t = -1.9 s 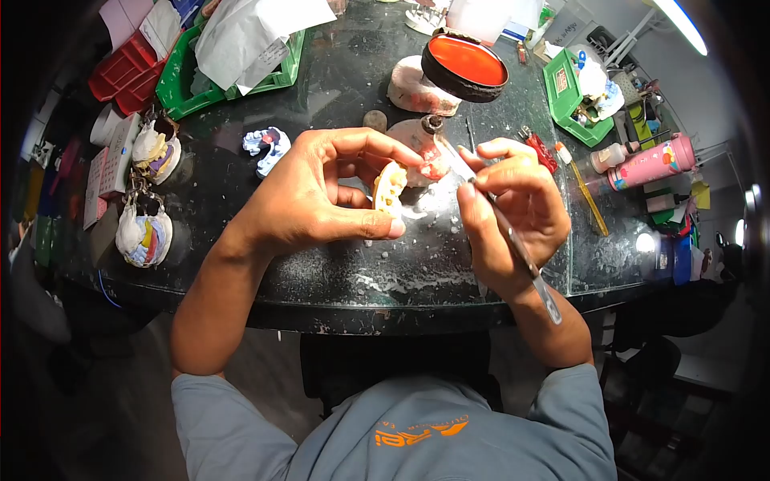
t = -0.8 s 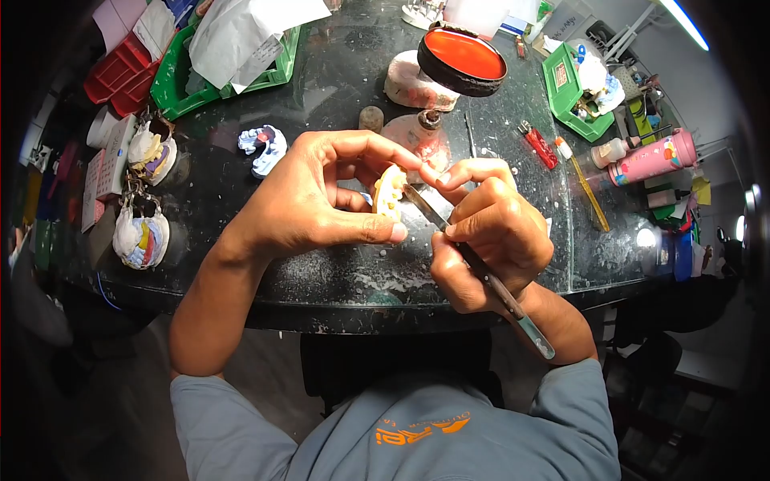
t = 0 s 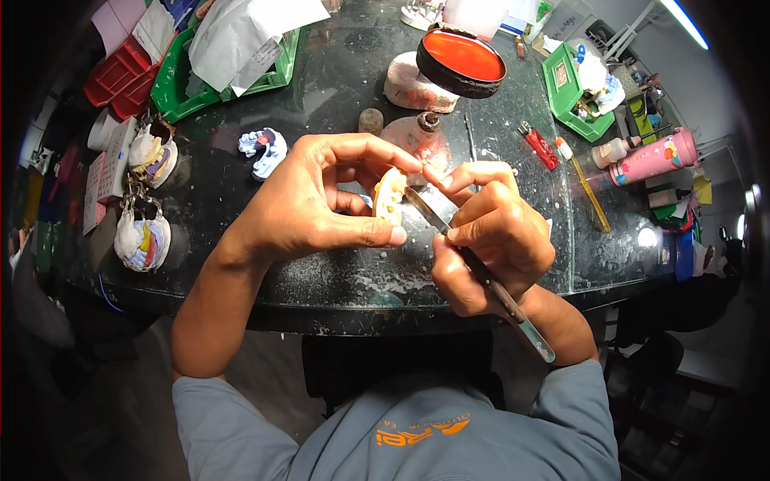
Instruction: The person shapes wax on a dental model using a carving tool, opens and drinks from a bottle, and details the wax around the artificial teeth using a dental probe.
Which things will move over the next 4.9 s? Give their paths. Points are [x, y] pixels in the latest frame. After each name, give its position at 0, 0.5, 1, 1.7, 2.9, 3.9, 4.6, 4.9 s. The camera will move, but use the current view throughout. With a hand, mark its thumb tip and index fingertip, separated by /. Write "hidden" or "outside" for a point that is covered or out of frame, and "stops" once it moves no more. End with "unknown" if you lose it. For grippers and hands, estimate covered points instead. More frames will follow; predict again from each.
yellow dental model: [389, 197] [390, 198] [395, 201] [400, 203] [393, 215] stops
wood-handled wax carving knife: [479, 269] [481, 268] [490, 266] [495, 264] [478, 269] stops
left hand: [398, 241]/[416, 170] [398, 241]/[416, 169] [399, 241]/[422, 166] [400, 242]/[424, 165] [385, 243]/[421, 169] stops
right hand: [441, 240]/[455, 236] [442, 238]/[459, 236] [452, 236]/[468, 232] [454, 230]/[473, 229] [443, 242]/[458, 236] [431, 243]/[450, 237] [436, 240]/[456, 237] [437, 240]/[455, 237]

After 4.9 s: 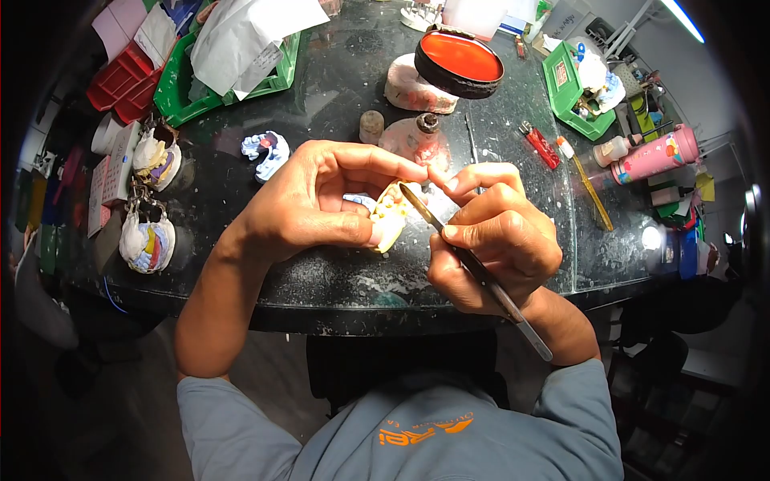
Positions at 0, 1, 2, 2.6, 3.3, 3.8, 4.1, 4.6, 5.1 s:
yellow dental model: [390, 216] [389, 217] [387, 210] [391, 214] [389, 199] [389, 201] [393, 204] [396, 215] [397, 213]
wood-handled wax carving knife: [475, 267] [475, 267] [508, 200] [495, 257] [584, 139] [602, 105] [566, 171] [520, 209] [523, 209]
left hand: [381, 240]/[419, 169] [384, 242]/[421, 167] [367, 223]/[420, 163] [374, 234]/[416, 170] [387, 230]/[403, 161] [392, 234]/[407, 158] [389, 234]/[411, 159] [390, 237]/[417, 174] [391, 236]/[415, 171]
right hand: [436, 240]/[454, 237] [435, 241]/[452, 238] [464, 167]/[481, 145] [461, 225]/[471, 217] [538, 109]/[543, 98] [558, 77]/[548, 77] [536, 152]/[525, 140] [489, 210]/[481, 185] [466, 202]/[475, 183]

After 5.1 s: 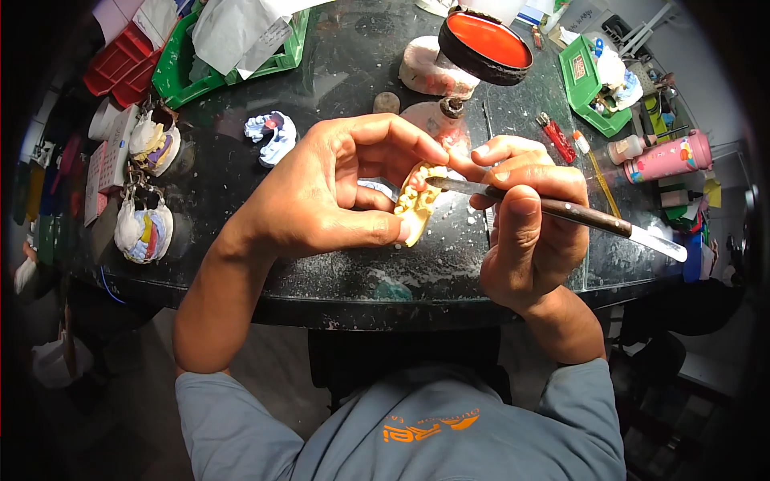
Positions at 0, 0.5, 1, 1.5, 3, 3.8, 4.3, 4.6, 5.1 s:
wood-handled wax carving knife: [558, 208] [561, 208] [550, 225] [511, 259] [548, 184] [507, 257] stops
right hand: [498, 196]/[507, 176] [499, 194]/[512, 177] [492, 198]/[512, 178] [470, 225]/[492, 218] [498, 152]/[513, 129] [465, 222]/[489, 219] [461, 223]/[484, 220] [463, 223]/[486, 220] [464, 219]/[490, 220]

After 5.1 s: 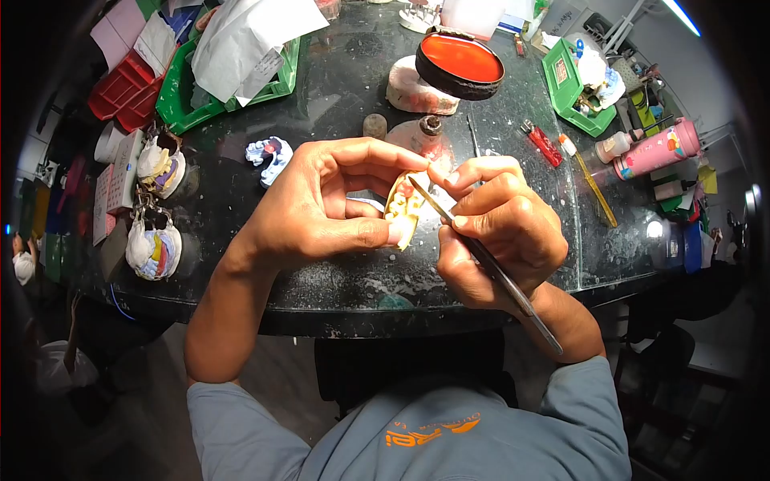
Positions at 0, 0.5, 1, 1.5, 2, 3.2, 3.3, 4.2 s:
yellow dental model: [404, 209] [406, 207] [396, 202] [400, 185] [407, 195] [407, 199] [408, 198] [397, 201]
wood-handled wax carving knife: [486, 260] [502, 243] [512, 207] [532, 227] [532, 226] [529, 223] [530, 222] [503, 246]
left hand: [396, 236]/[418, 166] [395, 235]/[418, 162] [379, 221]/[415, 157] [408, 222]/[409, 141] [412, 233]/[420, 152] [409, 238]/[421, 156] [410, 238]/[422, 156] [393, 214]/[421, 152]
right hand: [445, 227]/[466, 226] [459, 208]/[480, 200] [469, 171]/[489, 154] [477, 203]/[489, 191] [475, 208]/[494, 205] [474, 205]/[492, 203] [473, 206]/[491, 204] [455, 217]/[473, 213]

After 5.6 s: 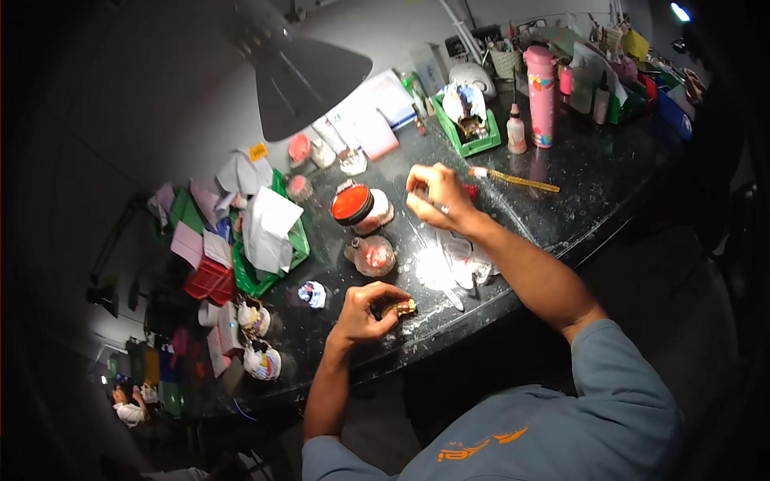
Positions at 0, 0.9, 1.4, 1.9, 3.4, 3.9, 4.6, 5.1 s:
wood-handled wax carving knife: [438, 207] [437, 238] [427, 241] stops
left hand: [394, 311]/[403, 297] [372, 342]/[368, 329] [426, 384]/[408, 378] [408, 394]/[404, 385] [412, 415]/[414, 418] [407, 410]/[409, 412] [399, 390]/[395, 383] [487, 406]/[491, 396]
right hand: [412, 197]/[415, 190] [433, 213]/[421, 211] [436, 224]/[419, 220] [511, 324]/[509, 324] [585, 318]/[589, 314] [579, 327]/[584, 322] [545, 313]/[546, 307] [465, 401]/[458, 392]

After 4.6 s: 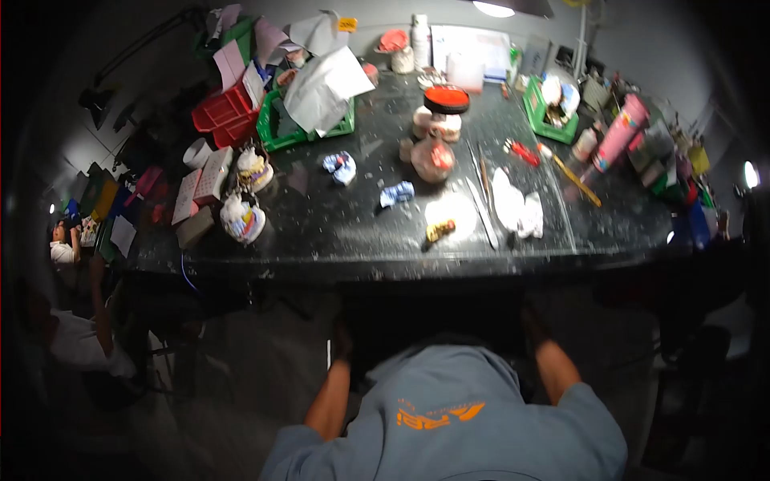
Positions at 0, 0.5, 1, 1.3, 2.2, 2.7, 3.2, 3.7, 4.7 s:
left hand: [351, 321]/[349, 312] [460, 366]/[464, 358] [490, 346]/[487, 337] [491, 347]/[487, 338] [453, 306]/[405, 257] [436, 292]/[420, 261] stops
right hand: [520, 311]/[521, 307] [458, 346]/[446, 336] [441, 386]/[419, 371] [452, 371]/[428, 363] [468, 308]/[497, 269] [469, 294]/[482, 263] stops

